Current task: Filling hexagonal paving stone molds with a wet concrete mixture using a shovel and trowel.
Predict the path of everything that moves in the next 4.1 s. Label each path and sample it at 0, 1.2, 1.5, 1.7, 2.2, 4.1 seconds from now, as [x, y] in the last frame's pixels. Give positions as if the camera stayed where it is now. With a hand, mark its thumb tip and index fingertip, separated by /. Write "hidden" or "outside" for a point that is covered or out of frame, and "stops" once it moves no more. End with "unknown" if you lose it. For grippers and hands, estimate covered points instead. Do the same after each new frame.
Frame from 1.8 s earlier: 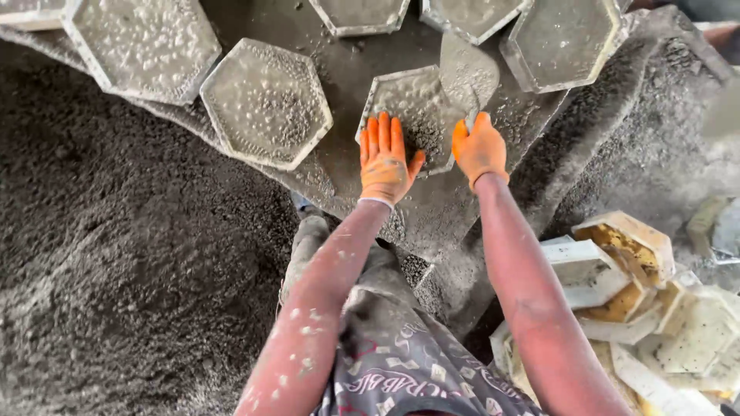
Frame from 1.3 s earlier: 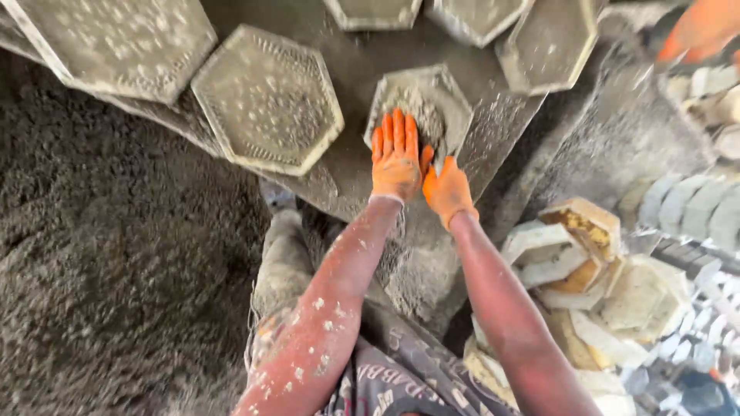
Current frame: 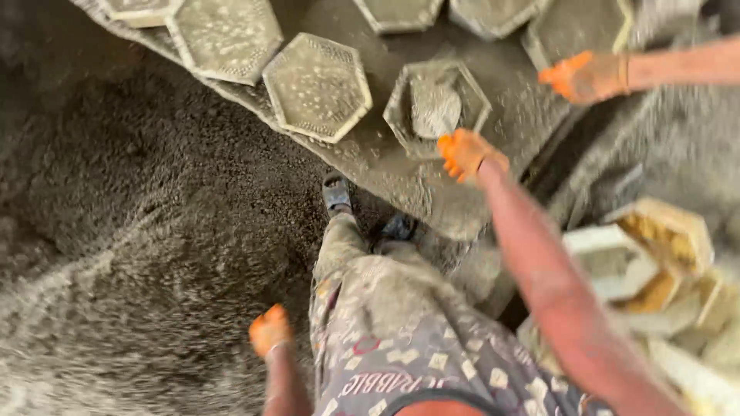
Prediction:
metal trowel: [436, 111] [492, 120] [557, 145] [569, 101] hidden [426, 107]
hexagonal mold with concrete: [437, 110] [434, 119] [466, 110] [512, 97] [522, 89] [522, 89]
left hand: [272, 308]/[267, 320] [396, 126]/[386, 115] [437, 136]/[429, 128] [498, 146]/[491, 143] [375, 204]/[376, 193] unknown
right hand: [440, 146]/[445, 155] [476, 153]/[469, 169] [527, 177]/[528, 181] [555, 135]/[573, 129] [534, 138]/[550, 129] [435, 170]/[435, 172]

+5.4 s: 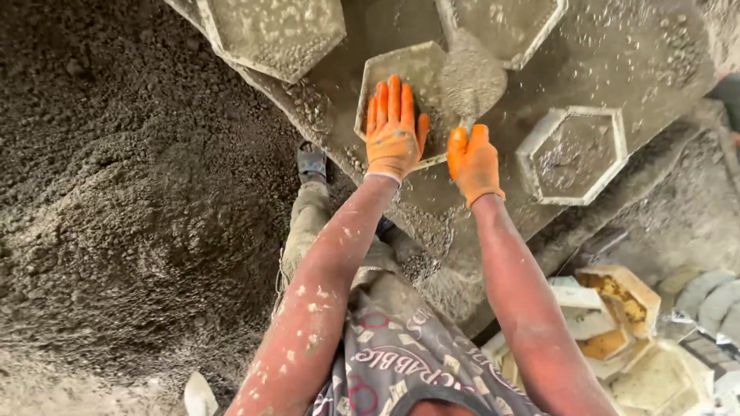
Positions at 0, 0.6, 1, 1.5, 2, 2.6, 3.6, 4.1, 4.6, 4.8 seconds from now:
metal trowel: [472, 81] [466, 84] [430, 128] [219, 206] [443, 122] [425, 117] [579, 184] [546, 240] [512, 239] [524, 223]
hexagonal mold with concrete: [410, 106] [410, 106] [410, 106] [410, 106] [410, 106] [410, 106] [564, 162] outside stops
hexagonal mold with concrete: [275, 25] [275, 25] [275, 25] [275, 25] [275, 25] [275, 25] [275, 25] [275, 25] [301, 14] [366, 81]
left hand: [422, 118]/[403, 85] [419, 123]/[398, 91] [419, 121]/[400, 89] [129, 282]/[100, 282] [296, 179]/[277, 162] [329, 116]/[316, 99] [403, 130]/[387, 133] [453, 122]/[458, 123] [319, 71]/[325, 86] [383, 128]/[384, 139]
right hand: [456, 130]/[468, 135] [447, 132]/[460, 136] [418, 165]/[422, 171] [292, 245]/[298, 235] [484, 164]/[490, 139] [419, 172]/[435, 157] [563, 226]/[552, 219] [530, 272]/[518, 268] [498, 270]/[492, 280] [508, 262]/[500, 263]

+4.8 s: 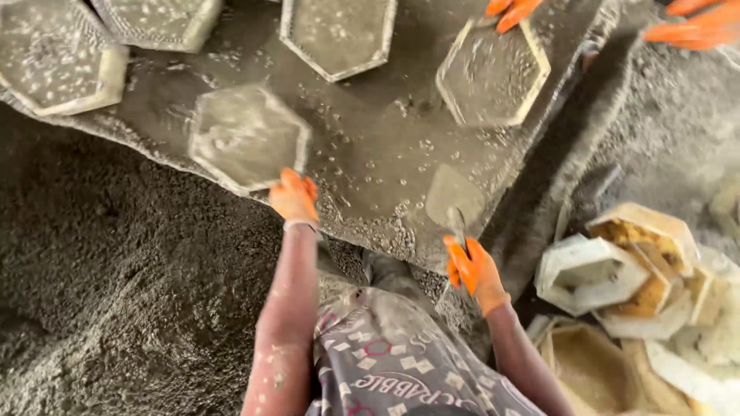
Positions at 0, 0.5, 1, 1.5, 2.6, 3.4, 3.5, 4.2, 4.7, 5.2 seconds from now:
metal trowel: [453, 201] [397, 123] [367, 126] [314, 171] [369, 167] [446, 247] [444, 253] [377, 221] [411, 202] outside
hexagonal mold with concrete: [249, 139] [338, 148] [338, 148] [338, 148] [338, 148] [374, 133] [498, 24] stops
left hand: [288, 168]/[294, 177] [339, 195]/[318, 179] [348, 160]/[324, 137] [288, 179]/[268, 156] [233, 299]/[224, 294] [375, 200]/[367, 187] [390, 204]/[379, 186] [372, 222]/[366, 201] [287, 224]/[287, 224] [273, 124]/[274, 121]
right hand: [450, 244]/[449, 248] [397, 168]/[401, 178] [362, 170]/[377, 174] [320, 218]/[325, 225] [382, 198]/[383, 204] [447, 286]/[444, 290] [449, 285]/[444, 288] [382, 247]/[374, 254] [417, 235]/[407, 240] [360, 59]/[366, 71]

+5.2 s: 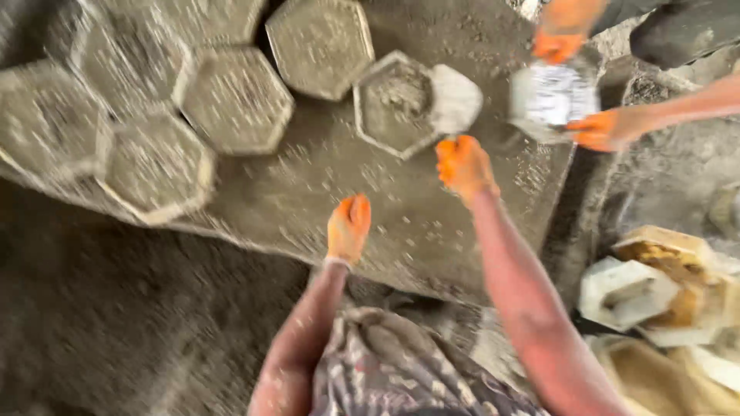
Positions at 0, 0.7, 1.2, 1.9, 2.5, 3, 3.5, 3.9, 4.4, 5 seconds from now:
metal trowel: [453, 102] [428, 116] [499, 222] [496, 244] [476, 277] [486, 281] [496, 241] [499, 217] [463, 203] [443, 211]
hexagonal mold with concrete: [399, 104] [401, 112] [488, 97] [505, 96] hidden hidden hidden hidden hidden hidden
hexagonal mold with concrete: [320, 44] [320, 44] [320, 44] [395, 138] [436, 195] stops
hexagonal mold with concrete: hidden hidden hidden hidden hidden outside [417, 99] stops
left hand: [364, 208]/[359, 203] [372, 132]/[362, 127] [433, 99]/[423, 102] [401, 177]/[394, 187] unknown
right hand: [445, 152]/[448, 160] [436, 146]/[431, 156] [497, 244]/[485, 246] [491, 274]/[484, 276] [462, 302]/[455, 306] [468, 303]/[463, 314] [473, 279]/[472, 281] [481, 250]/[480, 257] [440, 236]/[449, 241] [424, 245]/[422, 253]

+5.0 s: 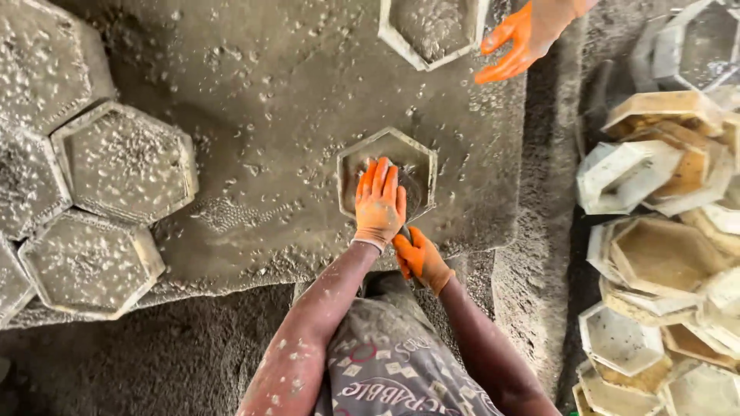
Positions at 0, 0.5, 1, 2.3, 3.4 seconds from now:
metal trowel: [405, 191] [432, 153] [412, 19] [371, 62] [454, 217]
left hand: [402, 189]/[394, 167] [350, 189]/[340, 169] [260, 228]/[248, 217] [308, 220]/[300, 205] [356, 205]/[349, 204]
right hand: [397, 236]/[399, 242] [426, 206]/[418, 210] [402, 94]/[412, 96] [375, 95]/[381, 122] [458, 260]/[453, 261]

